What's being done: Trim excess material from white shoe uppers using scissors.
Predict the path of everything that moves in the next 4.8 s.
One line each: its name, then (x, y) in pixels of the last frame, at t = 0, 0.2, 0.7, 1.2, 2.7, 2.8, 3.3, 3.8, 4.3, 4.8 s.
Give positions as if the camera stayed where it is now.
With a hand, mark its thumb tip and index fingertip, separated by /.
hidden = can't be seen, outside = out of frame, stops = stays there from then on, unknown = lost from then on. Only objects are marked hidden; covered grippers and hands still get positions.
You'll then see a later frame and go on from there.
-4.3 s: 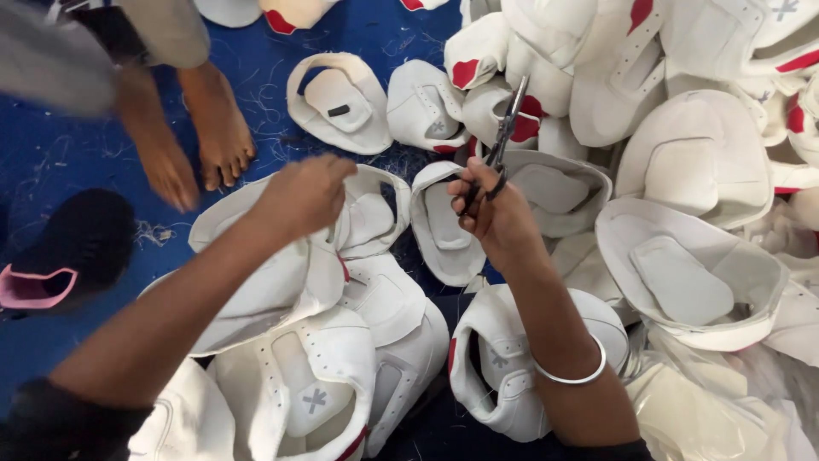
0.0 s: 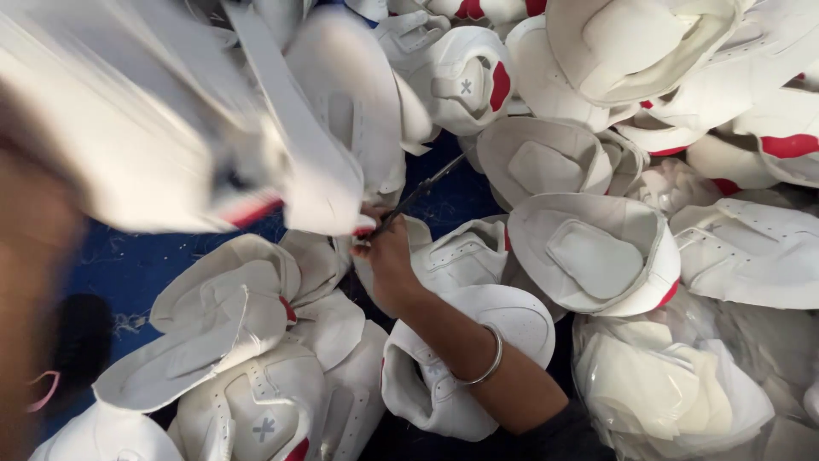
black scissors: (407, 202) (410, 194) (390, 181) (376, 188) (291, 293) (313, 288) (329, 242) (429, 164) (380, 192) (290, 243)
white shoe upper: hidden (209, 201) (215, 237) (161, 214) (180, 261) (214, 268) (195, 212) (299, 211) (233, 200) (152, 186)
white shoe upper: hidden (298, 167) (239, 207) (212, 222) stops
right hand: (367, 210)/(369, 213) (375, 211)/(376, 214) (357, 221)/(368, 211) (355, 201)/(359, 222) (316, 270)/(310, 336) (325, 263)/(310, 330) (326, 274)/(300, 269) (381, 204)/(387, 202) (356, 205)/(364, 216) (302, 277)/(334, 263)

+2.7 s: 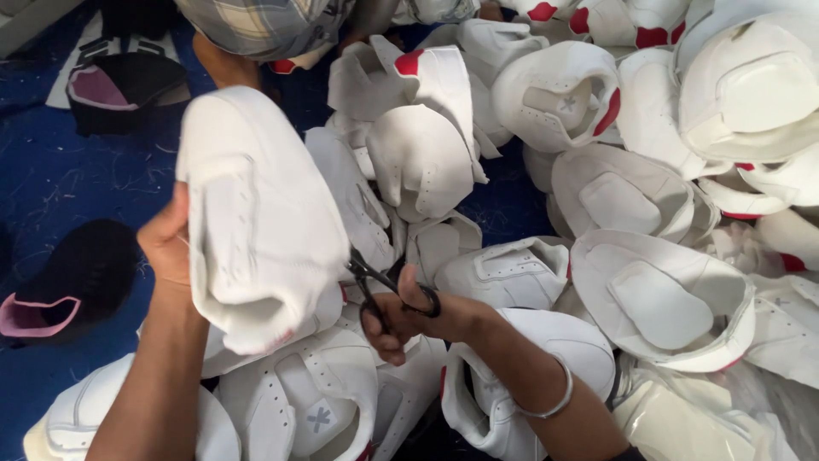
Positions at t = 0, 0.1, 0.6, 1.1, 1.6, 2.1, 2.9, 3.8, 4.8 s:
black scissors: (377, 282) (399, 281) (426, 239) (525, 179) (478, 197) (374, 227) (371, 235) (372, 232) (504, 189)
white shoe upper: (256, 218) (286, 233) (295, 173) (390, 196) (333, 170) (262, 136) (281, 158) (310, 178) (376, 179)
left hand: (181, 191)/(224, 169) (206, 205)/(243, 184) (266, 207)/(273, 161) (302, 227)/(306, 187) (304, 216)/(317, 191) (264, 184)/(265, 160) (275, 193)/(273, 167) (292, 208)/(294, 179) (348, 225)/(314, 186)
right hand: (419, 266)/(380, 329) (425, 260)/(380, 322) (427, 273)/(381, 257) (466, 208)/(466, 206) (453, 205)/(451, 217) (382, 265)/(414, 258) (371, 279)/(420, 266) (382, 269)/(422, 264) (438, 227)/(436, 207)

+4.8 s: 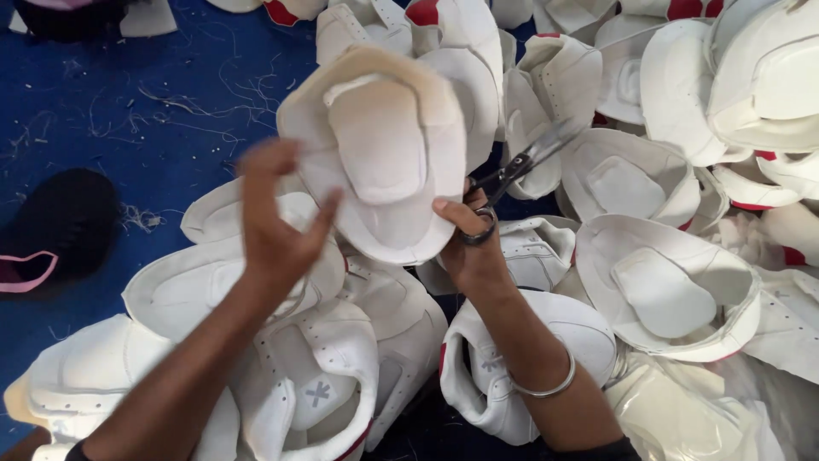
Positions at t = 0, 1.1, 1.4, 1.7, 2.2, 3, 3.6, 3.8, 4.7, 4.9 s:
black scissors: (514, 169) (378, 202) (381, 197) (367, 211) (372, 211) (395, 201) (518, 164) (507, 178) (430, 203) (367, 216)
white shoe upper: (377, 151) (272, 118) (272, 122) (300, 130) (299, 129) (310, 136) (401, 141) (399, 145) (363, 143) (351, 148)
left hand: (347, 201)/(312, 156) (252, 146)/(262, 136) (248, 142)/(260, 129) (268, 148)/(284, 142) (265, 148)/(282, 139) (267, 150)/(293, 142) (304, 165)/(294, 150) (371, 226)/(350, 187) (266, 148)/(268, 151) (246, 138)/(248, 142)
right hand: (442, 206)/(440, 184) (395, 245)/(428, 239) (392, 235)/(429, 237) (381, 251)/(424, 246) (411, 238)/(417, 241) (382, 263)/(428, 236) (430, 195)/(438, 169) (422, 200)/(431, 181) (398, 219)/(407, 214) (367, 260)/(409, 239)

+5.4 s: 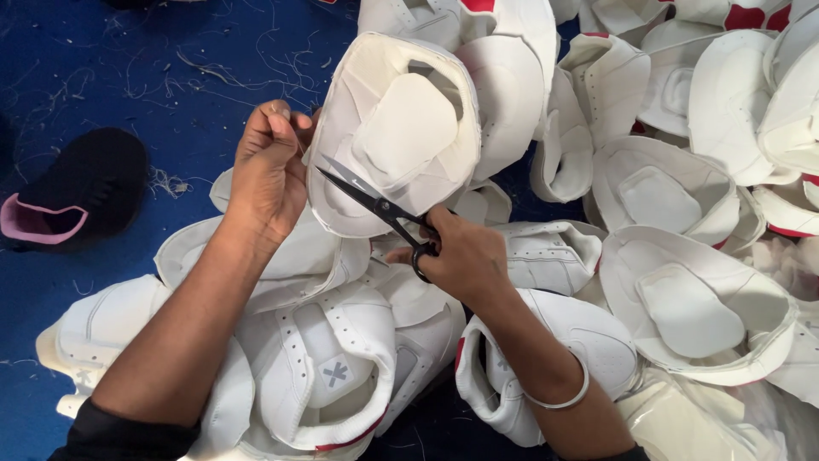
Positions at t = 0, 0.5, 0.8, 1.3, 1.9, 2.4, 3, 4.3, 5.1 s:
black scissors: (384, 207) (407, 193) (515, 157) (711, 223) (517, 153) (452, 158) (450, 152) (494, 148) (383, 193)
white shoe upper: (394, 134) (398, 139) (407, 164) hidden hidden hidden hidden hidden hidden
white shoe upper: (449, 155) (449, 155) (449, 155) (449, 155) (485, 146) (378, 95) (385, 107) (420, 174) (317, 118)
left hand: (291, 113)/(289, 118) (303, 117)/(304, 124) (354, 187)/(362, 149) (369, 186)/(364, 173) (416, 268)/(422, 188) (328, 168)/(325, 149) (323, 176)/(317, 162) (327, 157)/(341, 139) (292, 115)/(288, 104)
right hand: (386, 262)/(434, 241) (413, 234)/(432, 231) (441, 202)/(460, 177) (692, 191)/(673, 161) (464, 183)/(466, 167) (446, 198)/(430, 219) (463, 191)/(435, 223) (439, 219)/(445, 169) (400, 246)/(427, 232)

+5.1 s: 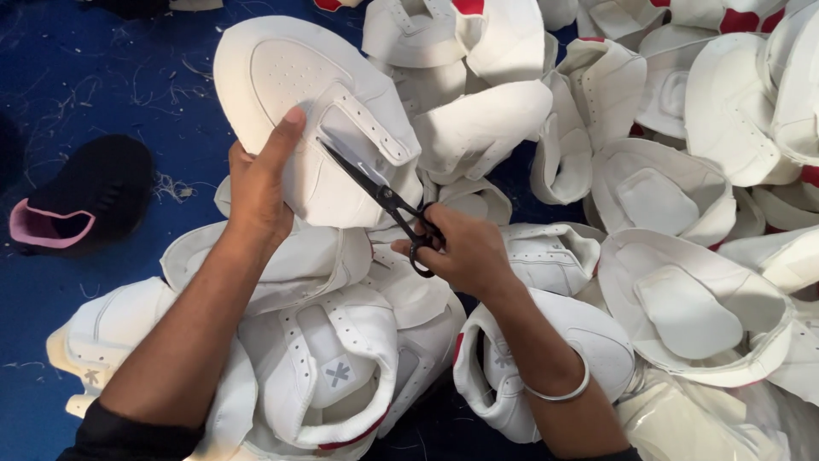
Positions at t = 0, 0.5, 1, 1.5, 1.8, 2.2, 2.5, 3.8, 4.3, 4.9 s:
black scissors: (385, 196) (386, 201) (390, 194) (391, 194) (392, 194) (400, 191) (405, 183) (446, 165) (447, 170) (516, 172)
white shoe upper: (317, 122) (324, 130) (324, 129) (323, 130) (328, 133) (326, 131) (324, 132) (315, 120) (328, 120) (391, 151)
left hand: (295, 120)/(291, 109) (299, 123)/(296, 116) (305, 127)/(308, 120) (303, 126)/(303, 119) (308, 130)/(308, 123) (305, 128)/(307, 118) (305, 127)/(306, 118) (298, 124)/(293, 110) (313, 140)/(312, 120) (383, 216)/(393, 205)
right hand: (403, 248)/(429, 235) (400, 246)/(431, 234) (408, 236)/(435, 230) (408, 234)/(436, 227) (418, 234)/(436, 228) (406, 238)/(441, 228) (414, 233)/(444, 226) (426, 212)/(461, 212) (429, 208)/(450, 220) (469, 202)/(460, 177)

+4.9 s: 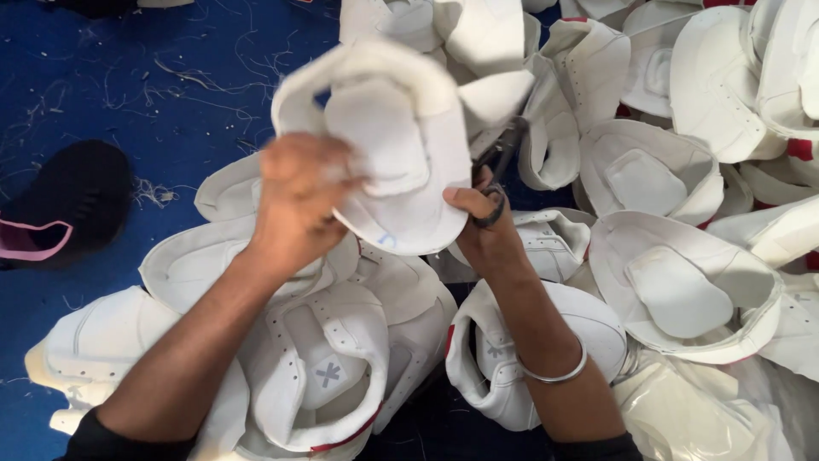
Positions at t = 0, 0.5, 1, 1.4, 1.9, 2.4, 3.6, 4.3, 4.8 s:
black scissors: (502, 160) (501, 149) (391, 178) (393, 174) (394, 171) (392, 181) (703, 166) (486, 169) (544, 143)
white shoe upper: (374, 143) (359, 144) (268, 84) (281, 92) (281, 96) (285, 96) (800, 109) hidden hidden
white shoe upper: (493, 102) (493, 102) (493, 102) (493, 102) (493, 102) (493, 102) (493, 102) (524, 122) (397, 130)
left hand: (368, 209)/(376, 198) (342, 166)/(343, 147) (273, 115)/(246, 95) (282, 119)/(261, 97) (282, 121)/(268, 101) (286, 121)/(267, 98) (387, 226)/(387, 198) (386, 210)/(357, 133) (316, 171)/(314, 132)
right hand: (455, 192)/(446, 167) (433, 205)/(434, 176) (394, 225)/(431, 220) (412, 218)/(436, 212) (416, 207)/(446, 207) (397, 221)/(444, 214) (717, 169)/(685, 119) (454, 190)/(486, 171) (512, 165)/(500, 177)

